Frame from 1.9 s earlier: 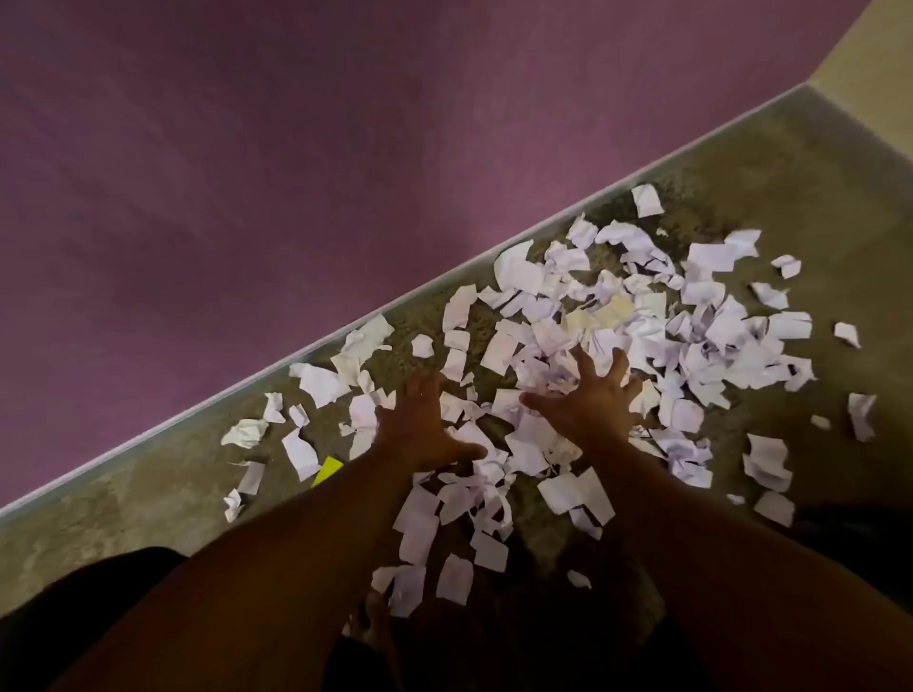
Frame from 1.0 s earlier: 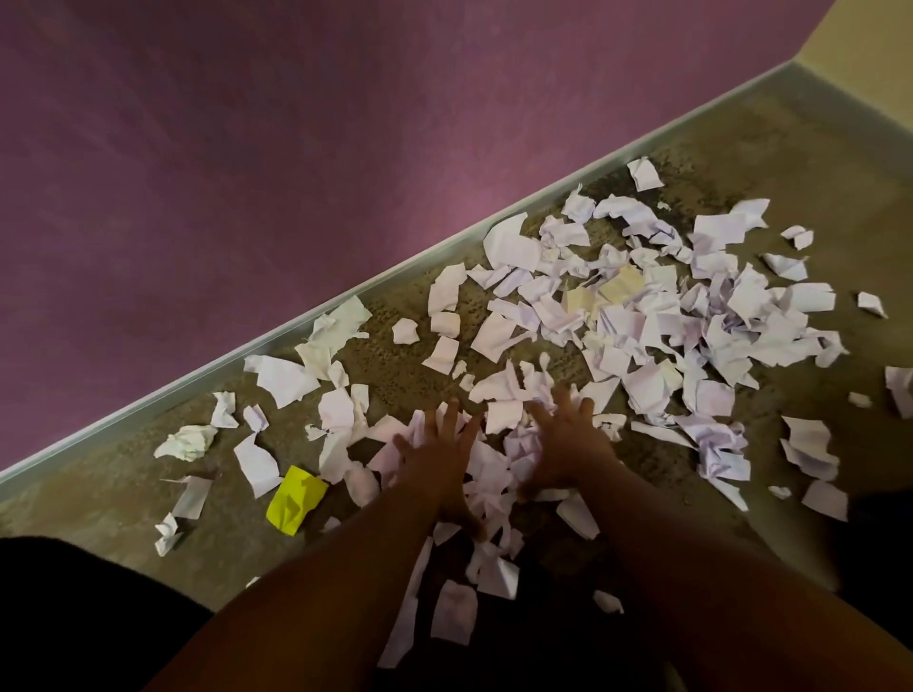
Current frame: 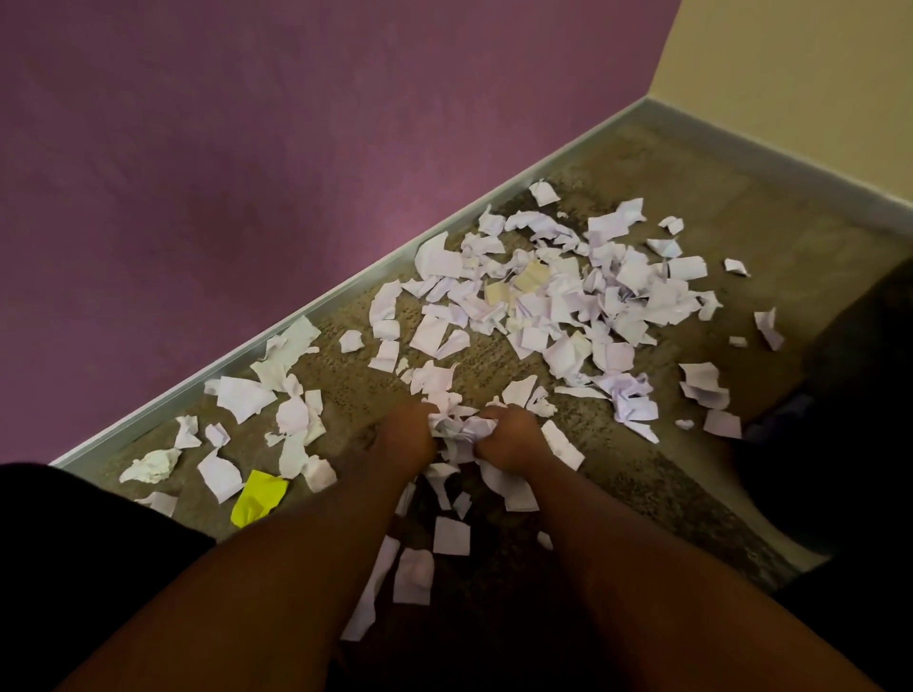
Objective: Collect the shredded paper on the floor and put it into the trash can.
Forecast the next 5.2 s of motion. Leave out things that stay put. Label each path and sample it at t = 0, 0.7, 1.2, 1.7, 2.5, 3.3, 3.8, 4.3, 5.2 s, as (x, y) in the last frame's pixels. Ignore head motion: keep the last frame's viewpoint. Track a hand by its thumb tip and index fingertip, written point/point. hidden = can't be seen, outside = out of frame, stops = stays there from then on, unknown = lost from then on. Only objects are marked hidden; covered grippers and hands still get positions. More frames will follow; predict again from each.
handful of white paper scraps: (459, 429) (584, 308) (816, 217) outside outside hidden hidden hidden hidden
left hand: (408, 454)/(426, 450) (560, 311)/(531, 282) (769, 224)/(728, 193) outside outside (618, 243)/(644, 220) (438, 342)/(448, 323) (322, 439)/(317, 417) (213, 414)/(158, 419)
right hand: (474, 448)/(480, 442) (604, 328)/(634, 292) (843, 243)/(863, 231) outside outside (632, 248)/(630, 234) (443, 345)/(447, 334) (346, 466)/(356, 444) (235, 395)/(284, 342)

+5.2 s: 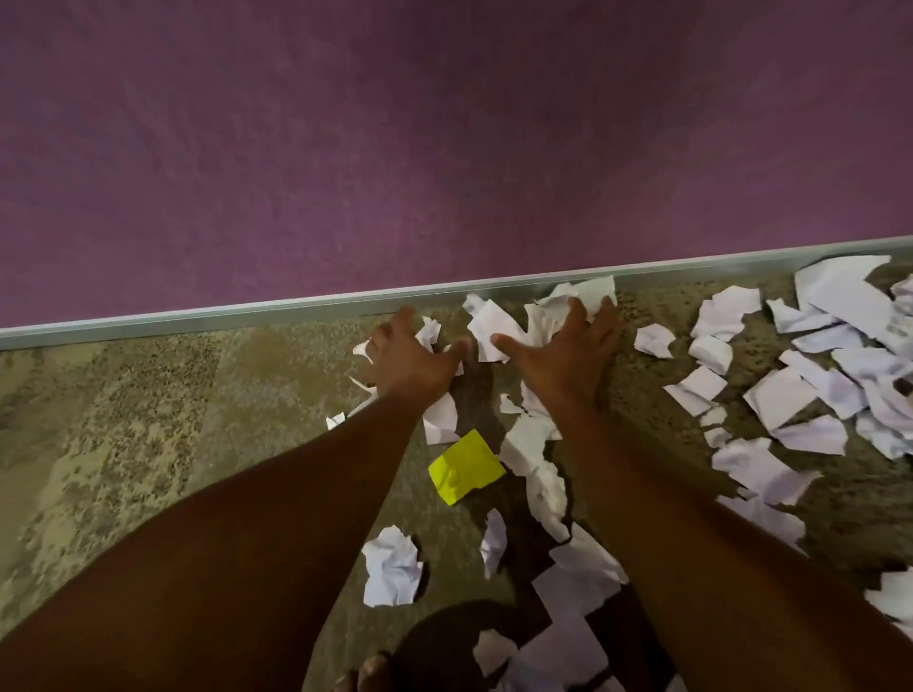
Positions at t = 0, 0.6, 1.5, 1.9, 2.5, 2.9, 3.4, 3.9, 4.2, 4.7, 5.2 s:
bunch of white and yellow paper scraps: (478, 357) (449, 338) (414, 469) (445, 611) (490, 624) (468, 614) (482, 607) (480, 671) outside outside outside
left hand: (465, 339)/(411, 310) (436, 341)/(425, 329) (415, 432)/(408, 406) (445, 593)/(411, 475) (445, 582)/(370, 471) (452, 577)/(391, 449) (435, 528)/(465, 414) (424, 551)/(426, 505) (388, 590)/(372, 530) (391, 594)/(378, 539) (455, 566)/(455, 498)
right hand: (498, 332)/(576, 297) (469, 343)/(485, 313) (412, 438)/(425, 403) (433, 529)/(443, 443) (494, 440)/(540, 387) (450, 541)/(455, 439) (447, 567)/(451, 470) (462, 613)/(457, 531) outside/(454, 567) (495, 691)/(468, 623) (510, 596)/(478, 561)

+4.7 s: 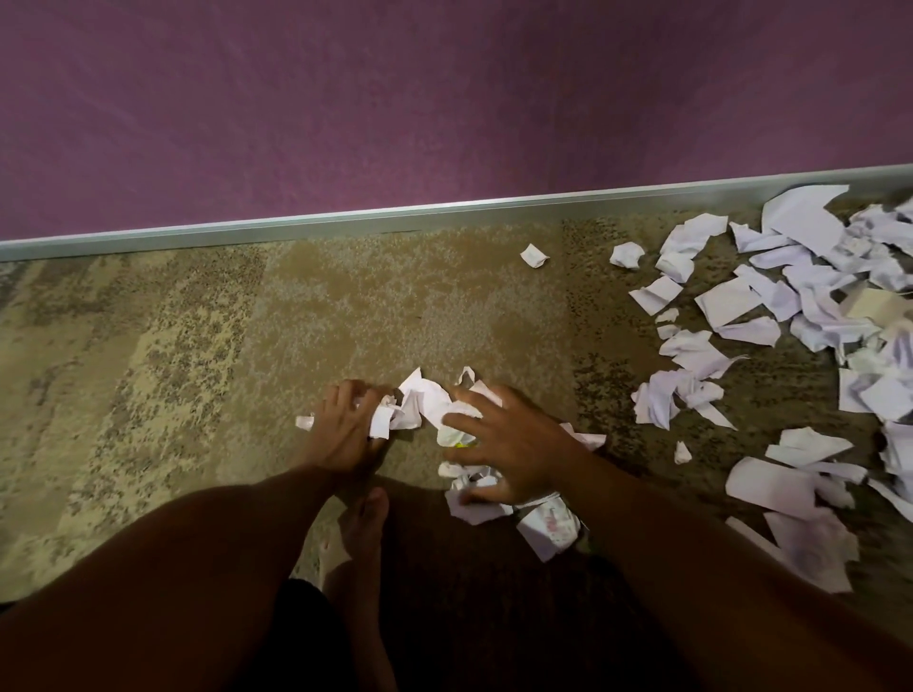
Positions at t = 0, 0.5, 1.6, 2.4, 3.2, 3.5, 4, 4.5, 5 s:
bunch of white and yellow paper scraps: (428, 414) (449, 405) (468, 416) (593, 344) outside outside hidden hidden hidden
left hand: (392, 434)/(384, 400) (440, 409)/(446, 366) (457, 415)/(470, 386) (548, 353)/(545, 331) (891, 275)/outside outside unknown
right hand: (463, 493)/(448, 452) (484, 443)/(460, 413) (491, 448)/(476, 416) (631, 361)/(650, 334) outside outside unknown

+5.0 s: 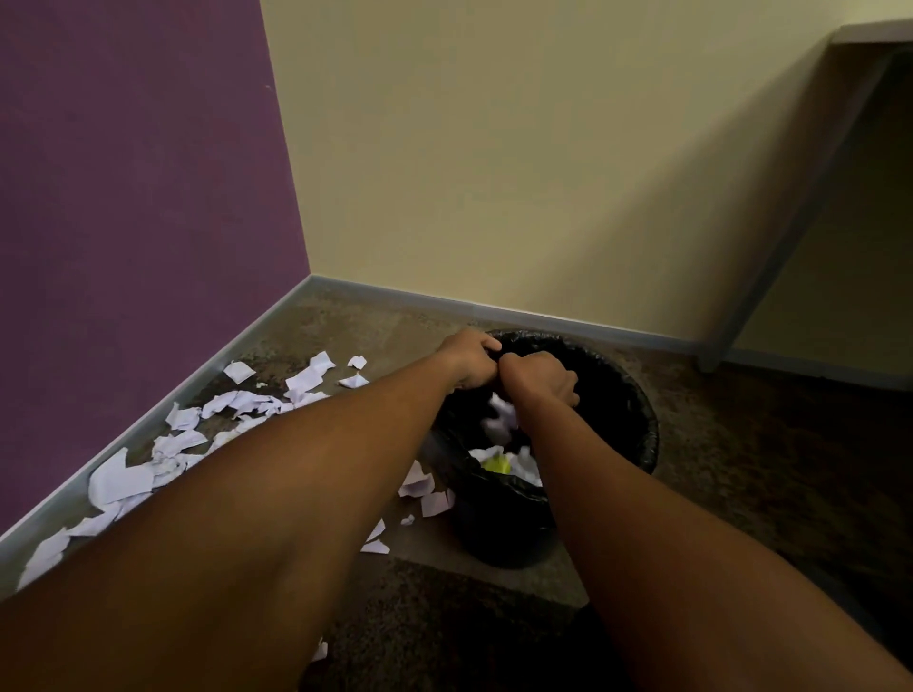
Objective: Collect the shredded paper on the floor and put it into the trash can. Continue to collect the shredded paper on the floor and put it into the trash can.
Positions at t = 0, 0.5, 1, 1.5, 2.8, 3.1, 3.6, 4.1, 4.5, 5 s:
handful of pale pink-white paper scraps: (265, 646) (265, 646) (265, 646) (265, 646) outside (254, 655) (233, 657) (252, 671) (266, 659) (282, 657)
left hand: (493, 368)/(496, 352) (398, 341)/(411, 331) (245, 457)/(268, 441) (114, 672)/(122, 652) outside outside outside (148, 679)/(138, 658) outside/(143, 611) outside/(163, 608)
right hand: (511, 361)/(517, 372) (412, 344)/(404, 335) (258, 469)/(257, 463) outside/(130, 646) outside outside outside/(138, 641) (157, 683)/(216, 586) outside/(258, 599) outside/(267, 619)

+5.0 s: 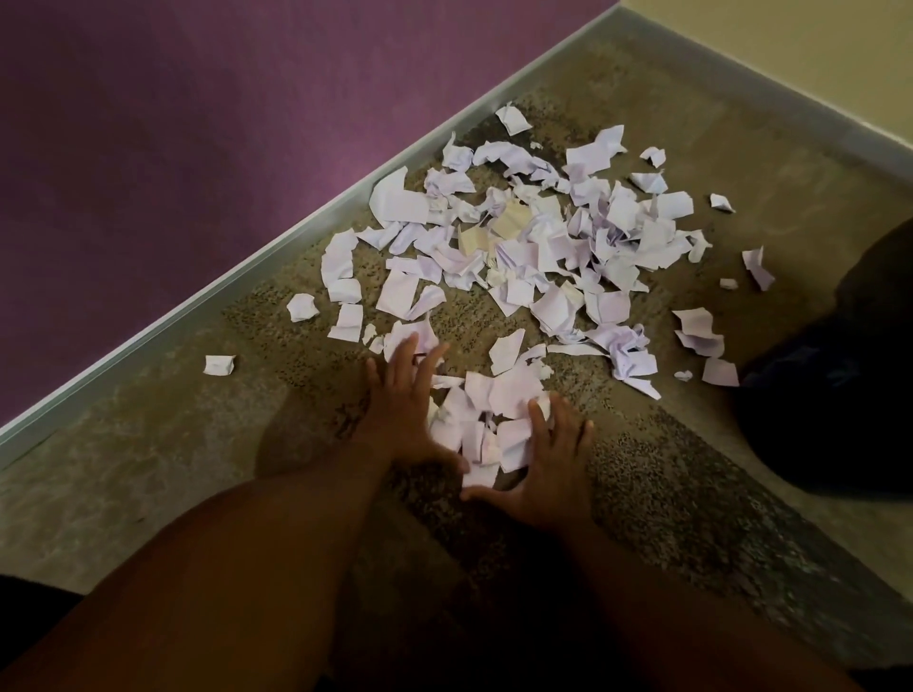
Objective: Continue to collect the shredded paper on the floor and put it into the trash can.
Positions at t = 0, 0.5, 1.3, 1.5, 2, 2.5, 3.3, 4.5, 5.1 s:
handful of pale pink-white paper scraps: (485, 421) (462, 361) (439, 354) (438, 359) (478, 329) (594, 214) outside outside outside
left hand: (473, 471)/(444, 346) (462, 390)/(425, 296) (446, 347)/(440, 347) (441, 351)/(444, 351) (470, 334)/(467, 343) (558, 228)/(556, 228) outside outside outside
right hand: (463, 490)/(530, 402) (446, 405)/(506, 328) (433, 371)/(435, 331) (427, 355)/(434, 331) (476, 310)/(483, 305) (601, 207)/(602, 209) outside outside outside

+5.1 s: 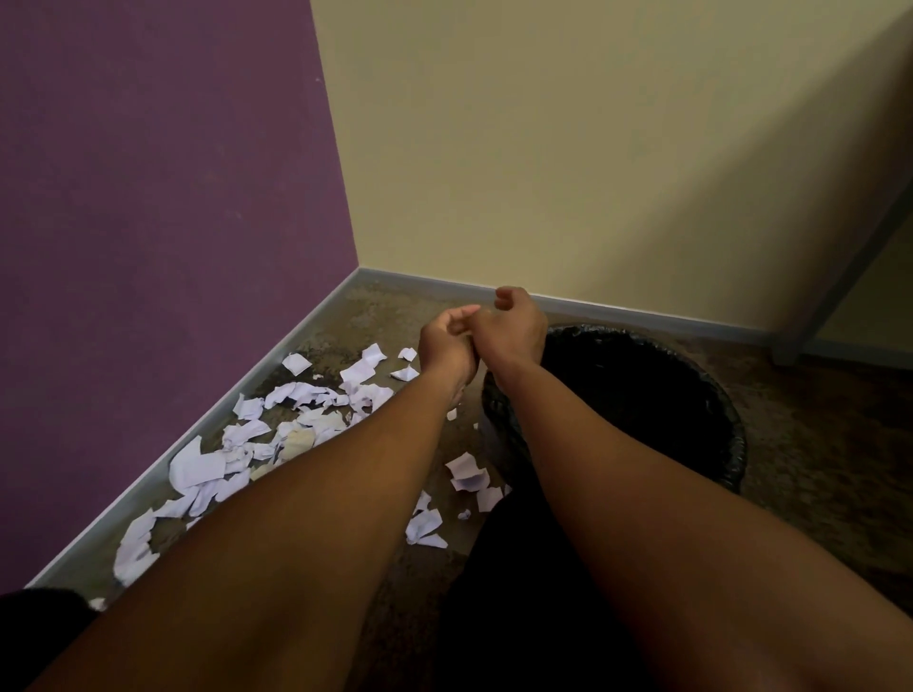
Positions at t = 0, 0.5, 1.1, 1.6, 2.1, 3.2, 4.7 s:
left hand: (464, 329)/(479, 316) (319, 403)/(326, 377) (174, 536)/(182, 513) (129, 621)/(75, 657) (101, 649)/(51, 689) (156, 557)/(110, 567) (259, 487)/(254, 479)
right hand: (485, 310)/(498, 291) (323, 387)/(334, 387) (215, 541)/(240, 520) outside/(278, 610) outside/(198, 657) outside/(185, 648) (319, 483)/(354, 462)

